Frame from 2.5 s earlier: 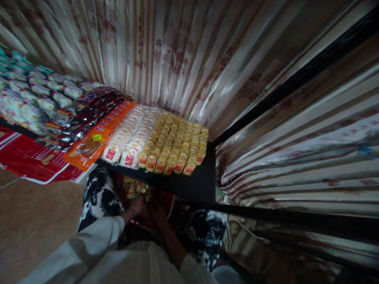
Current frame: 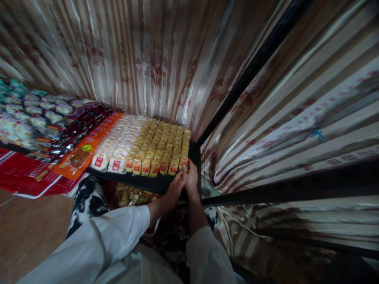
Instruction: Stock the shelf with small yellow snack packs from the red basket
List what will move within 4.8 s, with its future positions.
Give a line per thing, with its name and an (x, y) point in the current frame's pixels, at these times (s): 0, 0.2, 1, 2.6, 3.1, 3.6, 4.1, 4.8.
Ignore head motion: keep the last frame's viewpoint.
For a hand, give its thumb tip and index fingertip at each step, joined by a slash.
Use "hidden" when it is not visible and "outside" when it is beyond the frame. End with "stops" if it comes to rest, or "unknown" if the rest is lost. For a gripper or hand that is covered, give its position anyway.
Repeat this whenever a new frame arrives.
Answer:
small yellow snack pack: hidden hidden hidden (146, 207) (158, 196) (176, 191) (180, 191) (187, 172)
left hand: (185, 178)/(185, 171) (185, 176)/(185, 170) (186, 186)/(184, 173) (144, 212)/(147, 208) (155, 202)/(156, 199) (165, 202)/(170, 193) (169, 206)/(176, 194) (179, 195)/(183, 179)
right hand: (185, 166)/(188, 159) (185, 166)/(187, 160) (182, 166)/(186, 161) (150, 206)/(149, 199) (162, 198)/(165, 190) (177, 196)/(175, 192) (182, 195)/(182, 191) (188, 175)/(191, 169)

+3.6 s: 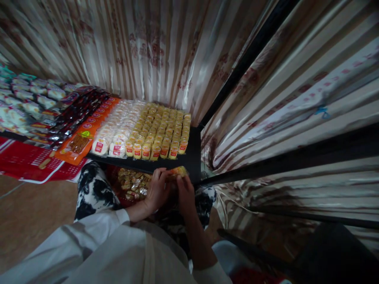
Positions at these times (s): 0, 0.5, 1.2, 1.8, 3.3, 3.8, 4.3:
small yellow snack pack: (177, 172) (181, 173) (188, 156) (184, 151) stops
left hand: (167, 183)/(171, 175) (170, 186)/(177, 175) (179, 176)/(184, 162) (176, 171)/(181, 158) (181, 169)/(185, 158) stops
right hand: (178, 177)/(176, 174) (182, 176)/(183, 173) (188, 158)/(191, 153) (185, 154)/(188, 147) (187, 149)/(186, 143) (194, 142)/(188, 137) (199, 134)/(191, 131)

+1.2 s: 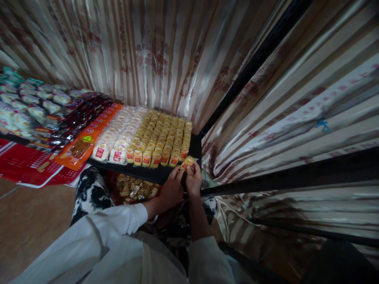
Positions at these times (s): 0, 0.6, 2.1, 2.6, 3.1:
small yellow snack pack: (188, 163) (185, 158) stops
left hand: (180, 184)/(185, 170) (176, 178)/(182, 166) (181, 177)/(185, 165) stops
right hand: (189, 166)/(192, 160) (185, 161)/(188, 155) (188, 156)/(187, 150) (195, 150)/(189, 145) (200, 142)/(192, 139)

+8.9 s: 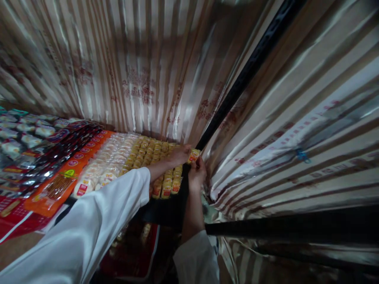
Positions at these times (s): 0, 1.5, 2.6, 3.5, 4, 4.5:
small yellow snack pack: (194, 156) (186, 153) stops
left hand: (189, 154)/(193, 147) (184, 154)/(188, 156) (158, 233)/(167, 231) unknown
right hand: (194, 161)/(198, 155) (185, 160)/(187, 159) (172, 209)/(170, 202) (131, 239)/(128, 239) (133, 228)/(129, 228) (131, 232)/(131, 228)

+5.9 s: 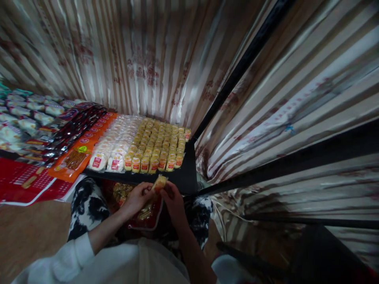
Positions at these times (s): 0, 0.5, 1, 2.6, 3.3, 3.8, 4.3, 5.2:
small yellow snack pack: (160, 183) (188, 160) (195, 143) (189, 139) stops
left hand: (154, 190)/(156, 189) (182, 164)/(185, 158) (192, 147)/(192, 146) (193, 154)/(195, 151) (151, 207)/(158, 206) unknown
right hand: (162, 190)/(163, 183) (189, 163)/(191, 157) (196, 144)/(199, 140) unknown

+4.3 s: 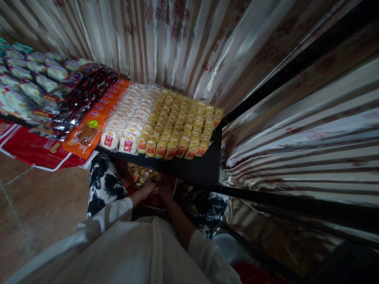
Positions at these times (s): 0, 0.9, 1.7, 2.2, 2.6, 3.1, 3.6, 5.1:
small yellow snack pack: hidden (154, 190) (188, 168) (229, 137) (222, 130) (218, 127) hidden (216, 126)
right hand: (160, 183)/(158, 175) (158, 192)/(159, 181) (190, 182)/(199, 168) (225, 145)/(237, 138) (218, 135)/(228, 130) (214, 131)/(218, 128) unknown

